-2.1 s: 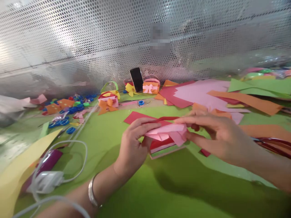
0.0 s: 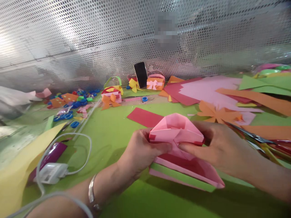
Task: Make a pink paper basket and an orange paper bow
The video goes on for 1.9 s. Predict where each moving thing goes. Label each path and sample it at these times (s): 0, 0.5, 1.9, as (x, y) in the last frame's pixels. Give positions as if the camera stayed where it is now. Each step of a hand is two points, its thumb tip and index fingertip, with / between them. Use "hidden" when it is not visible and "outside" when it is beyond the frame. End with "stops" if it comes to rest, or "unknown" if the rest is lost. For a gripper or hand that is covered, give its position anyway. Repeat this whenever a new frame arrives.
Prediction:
pink paper basket with green stripe and red handle: (182, 154) (184, 152) (184, 146)
left hand: (179, 149)/(172, 145) (174, 144)/(173, 136) (180, 138)/(171, 123)
right hand: (179, 142)/(176, 141) (183, 140)/(186, 147) (193, 141)/(166, 131)

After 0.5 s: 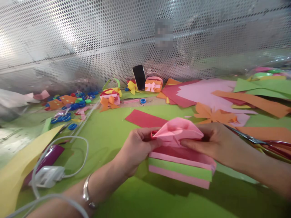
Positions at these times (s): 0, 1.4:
pink paper basket with green stripe and red handle: (181, 154) (181, 148)
left hand: (171, 145)/(170, 137) (176, 139)/(168, 124)
right hand: (180, 141)/(183, 148) (190, 142)/(163, 133)

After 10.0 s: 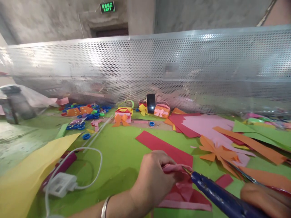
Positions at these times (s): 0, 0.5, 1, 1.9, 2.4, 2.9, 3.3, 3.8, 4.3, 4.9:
pink paper basket with green stripe and red handle: (183, 189) (184, 190) (184, 189) (184, 192) (181, 189) (178, 186) (187, 187) (184, 164) (178, 160) (182, 160)
blue hot glue gun: hidden hidden (217, 166) (205, 154) outside outside hidden hidden hidden hidden

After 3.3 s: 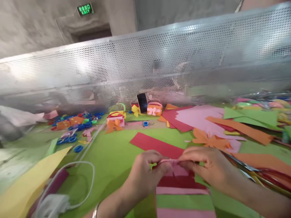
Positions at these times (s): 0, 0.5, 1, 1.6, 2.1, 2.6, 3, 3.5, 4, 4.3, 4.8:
pink paper basket with green stripe and red handle: (181, 188) (176, 164) (172, 160) (175, 160) (175, 157) (176, 158) (176, 158) (176, 162) (179, 163) stops
left hand: (172, 164)/(169, 176) (175, 163)/(162, 140) (170, 167)/(162, 148) (171, 164)/(156, 150) (168, 166)/(158, 143) (171, 166)/(166, 161) (177, 177)/(172, 163) (180, 168)/(170, 165) (181, 167)/(172, 167) (180, 165)/(172, 168) (183, 169)/(177, 172)
right hand: (177, 160)/(178, 169) (185, 149)/(186, 156) (191, 161)/(171, 160) (177, 161)/(173, 143) (181, 148)/(179, 137) (181, 155)/(179, 141) (177, 161)/(174, 150) (177, 164)/(174, 149) (181, 158)/(180, 146) (181, 156)/(180, 144) (182, 159)/(179, 146)

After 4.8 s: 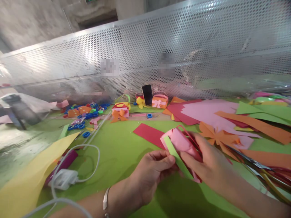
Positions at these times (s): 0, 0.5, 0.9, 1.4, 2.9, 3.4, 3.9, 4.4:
pink paper basket with green stripe and red handle: (181, 151) (174, 155) (181, 157) (174, 149) (169, 145) stops
left hand: (182, 157)/(176, 160) (175, 182)/(167, 185) (174, 164)/(174, 149) (166, 155)/(167, 144) (159, 149)/(156, 133) stops
right hand: (182, 149)/(181, 137) (190, 164)/(169, 140) (183, 166)/(172, 134) (189, 145)/(184, 147) (193, 155)/(187, 150) (191, 155)/(184, 150) (186, 150)/(183, 140) (186, 154)/(183, 147)

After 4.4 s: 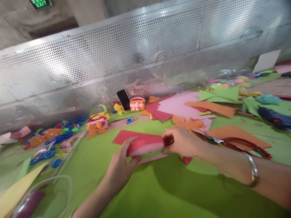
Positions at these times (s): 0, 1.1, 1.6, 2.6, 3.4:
pink paper basket with green stripe and red handle: (146, 148) (149, 149) (153, 149) (149, 154) (156, 153)
left hand: (138, 155)/(136, 140) (143, 158)/(137, 139) (145, 166)/(137, 140) (148, 167)/(148, 162) (150, 162)/(147, 160)
right hand: (163, 154)/(160, 147) (154, 144)/(155, 138) (163, 151)/(155, 138) (149, 158)/(144, 147) (157, 157)/(147, 137)

